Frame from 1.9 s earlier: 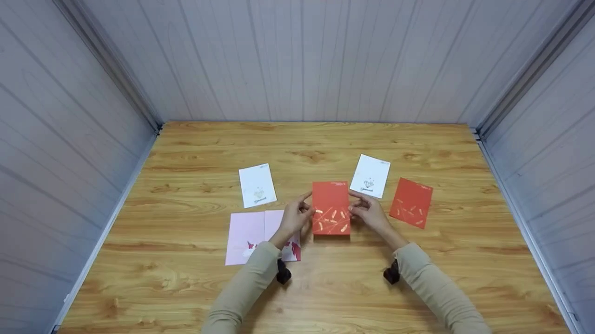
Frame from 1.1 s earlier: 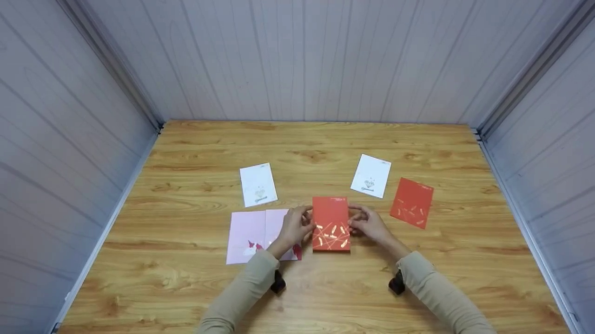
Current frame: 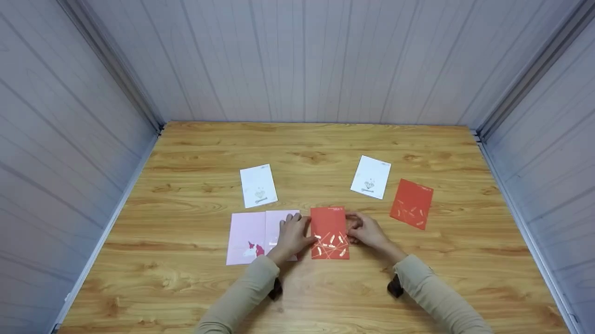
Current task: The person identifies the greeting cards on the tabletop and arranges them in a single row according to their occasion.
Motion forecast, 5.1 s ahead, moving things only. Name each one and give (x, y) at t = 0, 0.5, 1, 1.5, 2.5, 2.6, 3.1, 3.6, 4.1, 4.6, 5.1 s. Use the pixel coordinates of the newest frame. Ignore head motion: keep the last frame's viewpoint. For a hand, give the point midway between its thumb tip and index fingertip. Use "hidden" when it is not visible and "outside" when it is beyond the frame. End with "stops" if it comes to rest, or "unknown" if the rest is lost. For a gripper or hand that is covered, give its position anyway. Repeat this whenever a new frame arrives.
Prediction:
left hand: (312, 227) (312, 227) (311, 228) (311, 226) (315, 211) (315, 211) (320, 211) (332, 210) (343, 212) (358, 214) (365, 214)
right hand: (343, 221) (342, 222) (343, 221) (343, 222) (379, 208) (383, 208) (399, 208) (414, 208) (428, 209) (433, 211) (434, 208)

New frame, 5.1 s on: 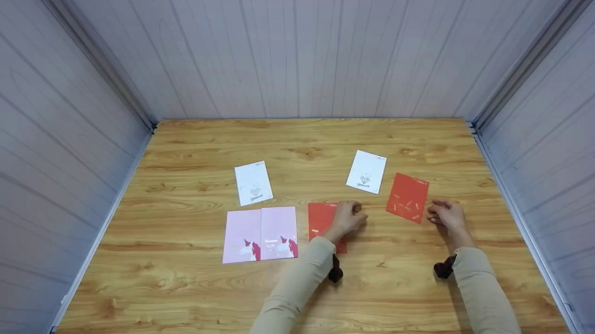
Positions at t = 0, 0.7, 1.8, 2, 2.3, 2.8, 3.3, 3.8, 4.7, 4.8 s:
red greeting card with gold pattern: (407, 198) (407, 198) (408, 197) (407, 198) (405, 199) (405, 199) (402, 200) (396, 194) (376, 204) (375, 205)
left hand: (361, 209) (372, 208) (385, 209) (385, 208) (388, 209) (387, 209) (383, 208) (376, 206) (355, 201) (354, 203)
right hand: (430, 202) (429, 202) (423, 202) (423, 202) (422, 202) (421, 204) (415, 203) (409, 196) (392, 199) (390, 200)

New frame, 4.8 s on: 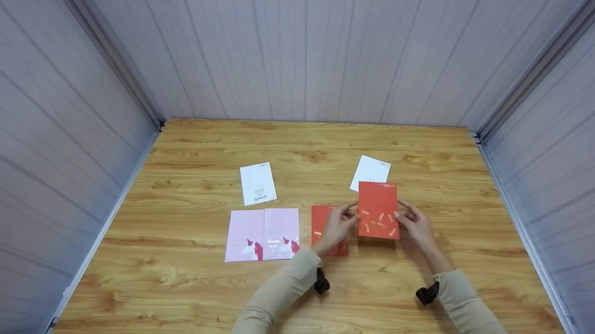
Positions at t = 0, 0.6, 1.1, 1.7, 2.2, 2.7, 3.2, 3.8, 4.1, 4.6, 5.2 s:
red greeting card with gold pattern: (378, 210) (368, 221) (367, 225) (365, 229) stops
left hand: (357, 207) (348, 218) (348, 223) (347, 228) (346, 228) (346, 228) (346, 228) (338, 220) (318, 210) (277, 199) (238, 197)
right hand: (394, 205) (382, 214) (381, 218) (379, 221) (377, 223) (377, 223) (376, 224) (381, 221) (385, 212) (384, 204) (369, 195)

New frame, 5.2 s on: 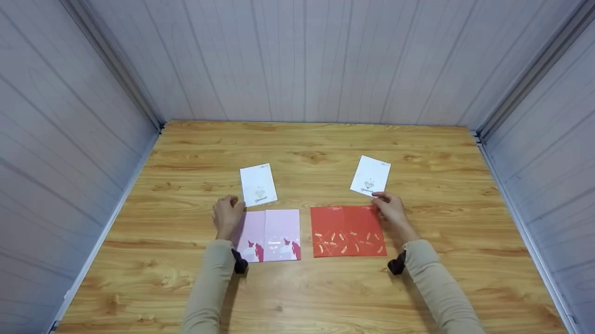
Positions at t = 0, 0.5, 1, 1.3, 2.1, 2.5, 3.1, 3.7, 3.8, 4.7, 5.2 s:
white greeting card with diamond drawing: (258, 185) (258, 185) (258, 185) (258, 185) (258, 185) (258, 184) (265, 184) (265, 183) (265, 184) (284, 178) (297, 182)
left hand: (238, 198) (239, 198) (241, 197) (243, 196) (245, 196) (247, 196) (251, 196) (246, 195) (245, 193) (266, 183) (279, 186)
right hand: (370, 195) (345, 190) (317, 191) (304, 193) (280, 193) (277, 194) (273, 195) (275, 195) (275, 195) (297, 189) (311, 186)

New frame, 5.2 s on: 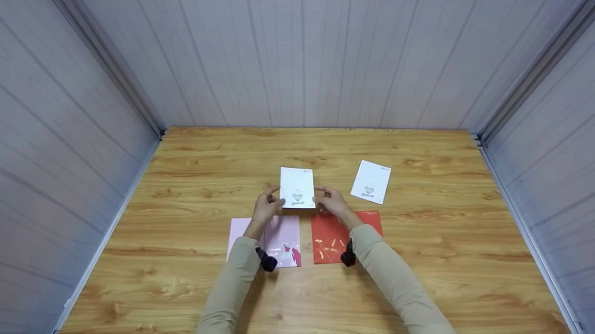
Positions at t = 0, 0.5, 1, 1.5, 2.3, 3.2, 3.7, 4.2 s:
white greeting card with diamond drawing: (297, 187) (307, 191) (318, 195) (332, 204) (359, 214) (384, 222) (393, 227) (404, 228)
left hand: (279, 191) (289, 194) (299, 198) (312, 206) (339, 217) (364, 224) (373, 229) (385, 233)
right hand: (310, 192) (321, 193) (332, 198) (346, 206) (375, 215) (400, 223) (409, 226) (419, 227)

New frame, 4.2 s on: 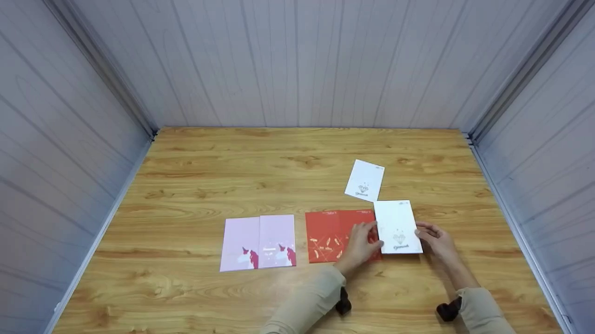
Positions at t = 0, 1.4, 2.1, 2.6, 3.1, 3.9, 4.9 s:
left hand: (379, 231) (388, 240) (388, 239) (380, 232) (353, 215) (331, 198) (336, 192)
right hand: (412, 225) (422, 233) (421, 235) (419, 224) (408, 213) (393, 195) (380, 190)

